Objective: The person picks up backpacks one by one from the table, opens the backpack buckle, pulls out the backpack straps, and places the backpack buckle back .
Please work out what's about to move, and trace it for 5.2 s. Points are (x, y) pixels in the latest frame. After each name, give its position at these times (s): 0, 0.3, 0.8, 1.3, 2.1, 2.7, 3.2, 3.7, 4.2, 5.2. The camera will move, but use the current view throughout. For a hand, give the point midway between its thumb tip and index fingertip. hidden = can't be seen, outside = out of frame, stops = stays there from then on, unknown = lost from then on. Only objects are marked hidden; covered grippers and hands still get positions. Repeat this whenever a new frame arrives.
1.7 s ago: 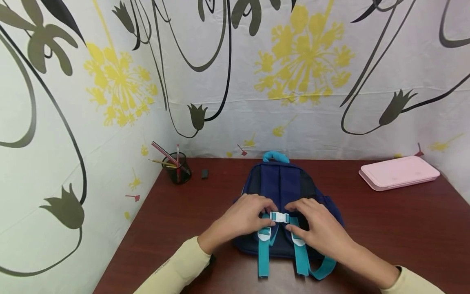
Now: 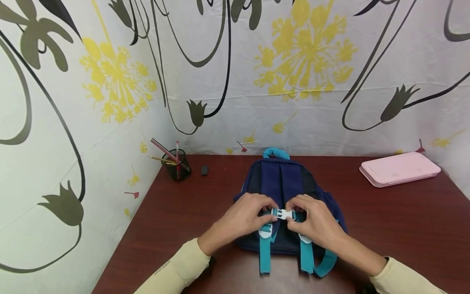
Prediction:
left hand: (282, 215) (281, 215) (281, 213) (279, 208) (282, 204) (284, 206) stops

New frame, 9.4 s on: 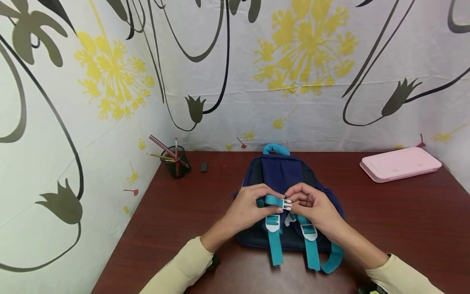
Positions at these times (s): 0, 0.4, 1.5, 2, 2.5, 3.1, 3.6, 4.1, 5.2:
left hand: (288, 204) (288, 205) (284, 204) (276, 212) (279, 207) (281, 207) (276, 207) (276, 207) (280, 197)

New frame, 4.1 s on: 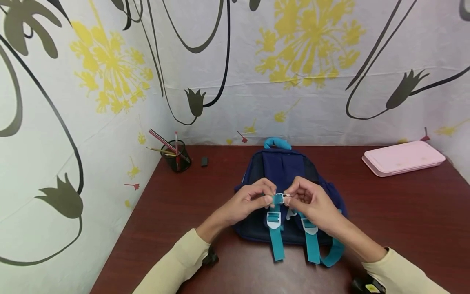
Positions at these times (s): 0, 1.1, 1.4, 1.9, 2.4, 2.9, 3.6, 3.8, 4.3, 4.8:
left hand: (277, 202) (281, 192) (284, 193) (290, 198) (287, 203) (284, 204) (279, 202) (279, 201) (275, 203) (272, 201)
right hand: (291, 198) (295, 196) (297, 195) (299, 196) (298, 197) (300, 197) (303, 197) (305, 196) (308, 194) (308, 194)

